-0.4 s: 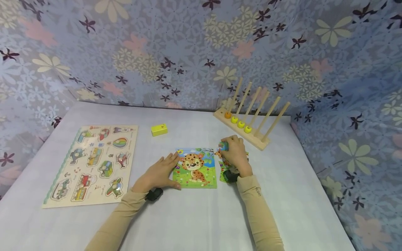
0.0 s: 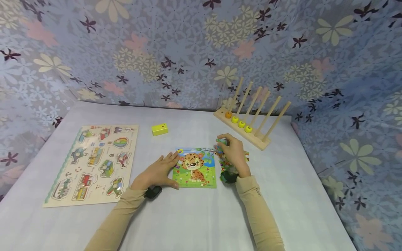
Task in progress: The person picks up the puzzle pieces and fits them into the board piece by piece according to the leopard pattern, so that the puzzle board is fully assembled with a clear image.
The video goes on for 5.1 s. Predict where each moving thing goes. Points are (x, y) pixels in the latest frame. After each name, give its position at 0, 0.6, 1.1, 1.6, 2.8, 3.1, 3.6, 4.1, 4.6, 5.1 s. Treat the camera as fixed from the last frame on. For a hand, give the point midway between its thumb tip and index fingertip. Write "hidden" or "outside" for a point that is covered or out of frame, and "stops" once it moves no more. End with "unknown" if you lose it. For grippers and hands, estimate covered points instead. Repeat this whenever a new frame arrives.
blue leafy corner puzzle piece: (222, 142) (208, 152) stops
blue corner puzzle piece with yellow bee: (233, 147) (233, 147) (233, 147) (233, 147) (223, 143) (185, 153) (182, 153) stops
right hand: (220, 141) (208, 152) (211, 151) (234, 146) (226, 141) (197, 150) (191, 152) (188, 150) (233, 142) (229, 149)

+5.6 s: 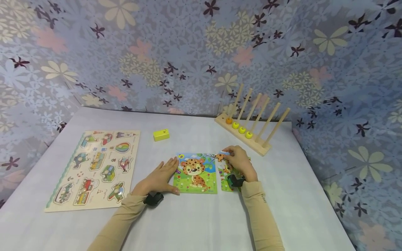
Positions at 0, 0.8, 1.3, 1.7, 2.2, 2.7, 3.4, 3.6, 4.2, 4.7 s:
leopard forehead puzzle piece: (220, 156) (200, 155) (196, 158) stops
green corner puzzle piece with leopard tail: hidden hidden hidden hidden hidden hidden (246, 162) (245, 162) (254, 164) (234, 163)
right hand: (228, 153) (201, 154) (201, 156) (201, 156) (202, 157) (208, 152) (251, 159) (248, 161) (255, 161) (235, 159)

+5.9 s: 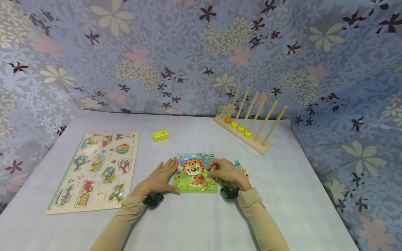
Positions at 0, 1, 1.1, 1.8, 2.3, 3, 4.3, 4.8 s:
green corner puzzle piece with leopard tail: (209, 172) (210, 186) stops
leopard cheek and flowers puzzle piece: hidden (223, 162) (228, 156) (227, 159) (230, 160) (221, 156) (183, 169) (182, 171)
right hand: (211, 173) (219, 160) (224, 157) (232, 158) (240, 161) (231, 154) (193, 169) (211, 157)

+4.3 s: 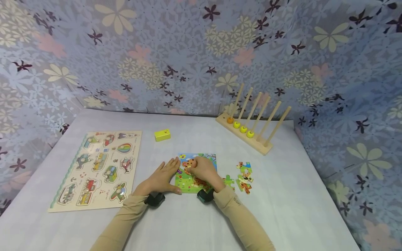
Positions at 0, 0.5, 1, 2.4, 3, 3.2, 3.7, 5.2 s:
blue and green edge puzzle piece: (245, 167) (245, 167) (246, 166) (213, 165) (213, 168) stops
leopard face puzzle piece: (246, 177) (246, 177) (246, 177) (246, 177) (246, 177) (246, 177) (246, 177) (221, 154)
right hand: (194, 170) (213, 157) (249, 163) (216, 163) (213, 168) (214, 167) (218, 165) (229, 150)

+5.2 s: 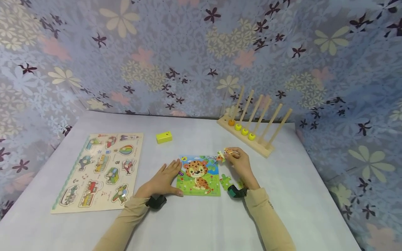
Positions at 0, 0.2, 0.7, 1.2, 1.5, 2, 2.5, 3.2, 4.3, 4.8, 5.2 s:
leopard face puzzle piece: (222, 155) (211, 161) (196, 169) (196, 170) stops
green grass corner puzzle piece: (225, 183) (225, 183) (225, 183) (225, 183) (225, 183) (225, 183) (228, 180) (203, 172) (185, 184) stops
right hand: (230, 152) (216, 155) (203, 165) (202, 165) (204, 162) (235, 166) (233, 178) (211, 171) (192, 176) (216, 165) (248, 177)

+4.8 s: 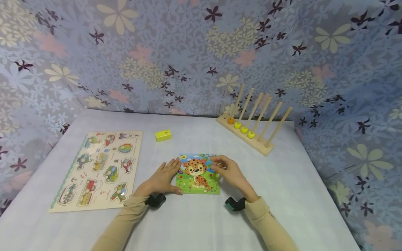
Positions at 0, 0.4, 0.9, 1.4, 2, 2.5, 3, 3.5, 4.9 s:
leopard body puzzle piece: (244, 185) (243, 185) (241, 183) (226, 158) (230, 155) (229, 156) (227, 150) (216, 155) hidden
right hand: (215, 164) (247, 176) (243, 178) (226, 160) (228, 153) (232, 155) (229, 154) (227, 157) unknown

